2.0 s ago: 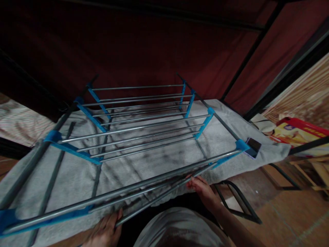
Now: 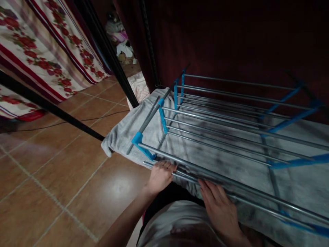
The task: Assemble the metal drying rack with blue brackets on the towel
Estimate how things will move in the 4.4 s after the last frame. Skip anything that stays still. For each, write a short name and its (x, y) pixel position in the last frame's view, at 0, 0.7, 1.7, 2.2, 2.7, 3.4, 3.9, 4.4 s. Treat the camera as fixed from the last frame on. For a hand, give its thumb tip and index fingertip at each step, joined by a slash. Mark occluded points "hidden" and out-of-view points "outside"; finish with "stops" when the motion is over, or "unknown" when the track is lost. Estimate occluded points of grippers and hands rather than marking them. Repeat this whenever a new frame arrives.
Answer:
metal drying rack with blue brackets: (213, 130) (212, 130) (211, 125) (207, 123) (205, 123) (202, 121) hidden hidden
silver metal rod: (198, 183) (200, 181) (192, 174) (191, 175) (189, 176) (189, 173) (188, 171) (192, 174)
left hand: (174, 169)/(174, 171) (143, 148)/(150, 153) (145, 144)/(149, 155) (148, 144)/(148, 153) (148, 145)/(151, 156) (148, 143)/(149, 156) unknown
right hand: (207, 194)/(199, 182) (208, 189)/(201, 179) (154, 164)/(151, 165) unknown

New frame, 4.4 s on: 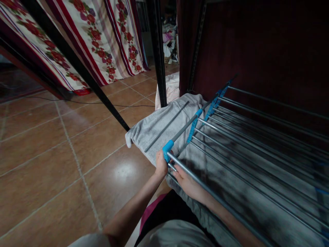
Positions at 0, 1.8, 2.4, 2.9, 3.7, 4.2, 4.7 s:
metal drying rack with blue brackets: hidden (242, 149) (253, 154) (257, 159) (250, 155) stops
silver metal rod: (213, 205) (222, 217) (225, 221) (226, 224) (222, 222) (210, 206) (231, 202)
silver metal rod: hidden (205, 202) (206, 204) (221, 213) (220, 218) (217, 214) (220, 215)
right hand: (174, 172)/(170, 170) outside/(249, 238) outside outside outside outside outside

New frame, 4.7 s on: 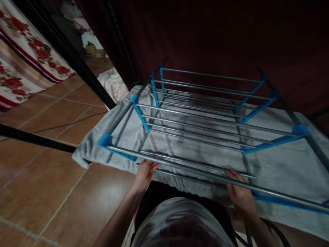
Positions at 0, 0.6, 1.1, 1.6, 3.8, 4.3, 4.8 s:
silver metal rod: (195, 163) (196, 156) stops
left hand: (157, 159)/(155, 158) (136, 167)/(133, 162) (136, 163)/(137, 159) (136, 162)/(137, 160) (139, 168)/(138, 163) (139, 165)/(139, 163) (140, 164)/(139, 162)
right hand: (228, 185)/(225, 173) (214, 192)/(206, 184) unknown

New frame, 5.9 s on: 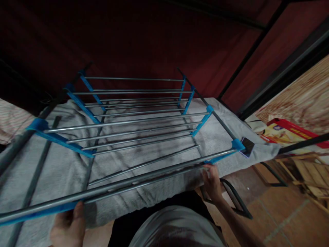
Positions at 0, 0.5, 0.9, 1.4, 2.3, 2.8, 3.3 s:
silver metal rod: (147, 163) (147, 163) (147, 163) (147, 163) (148, 166) (145, 170) (149, 170)
left hand: (83, 204)/(81, 206) (82, 204)/(81, 210) (81, 204)/(80, 213) (81, 205)/(81, 211) (80, 206)/(82, 204) (80, 207)/(84, 203) (41, 231)/(43, 217)
right hand: (205, 172)/(202, 168) (209, 168)/(208, 165) (208, 167)/(208, 168) (206, 168)/(208, 166) (166, 163)/(160, 162) (169, 167)/(165, 163) (168, 167)/(165, 163)

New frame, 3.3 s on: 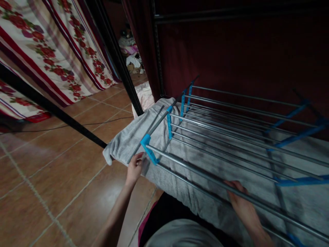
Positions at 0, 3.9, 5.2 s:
gray metal rod: (148, 132) (220, 203) (202, 191)
left hand: (142, 161)/(144, 154) (164, 177)/(163, 172) (142, 145)/(150, 155)
right hand: (228, 190)/(223, 183) (241, 233)/(229, 232) (213, 200)/(203, 186)

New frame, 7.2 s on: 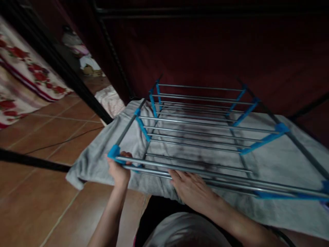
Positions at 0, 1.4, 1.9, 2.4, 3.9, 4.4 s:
metal drying rack with blue brackets: (194, 134) (178, 131) (177, 130) (170, 128) (179, 132) (179, 134)
gray metal rod: (198, 179) hidden hidden (170, 168) hidden hidden
left hand: (105, 154)/(122, 159) (117, 160)/(126, 167) (118, 158)/(125, 166) (109, 158)/(117, 166) (116, 154)/(127, 159) (116, 156)/(129, 159)

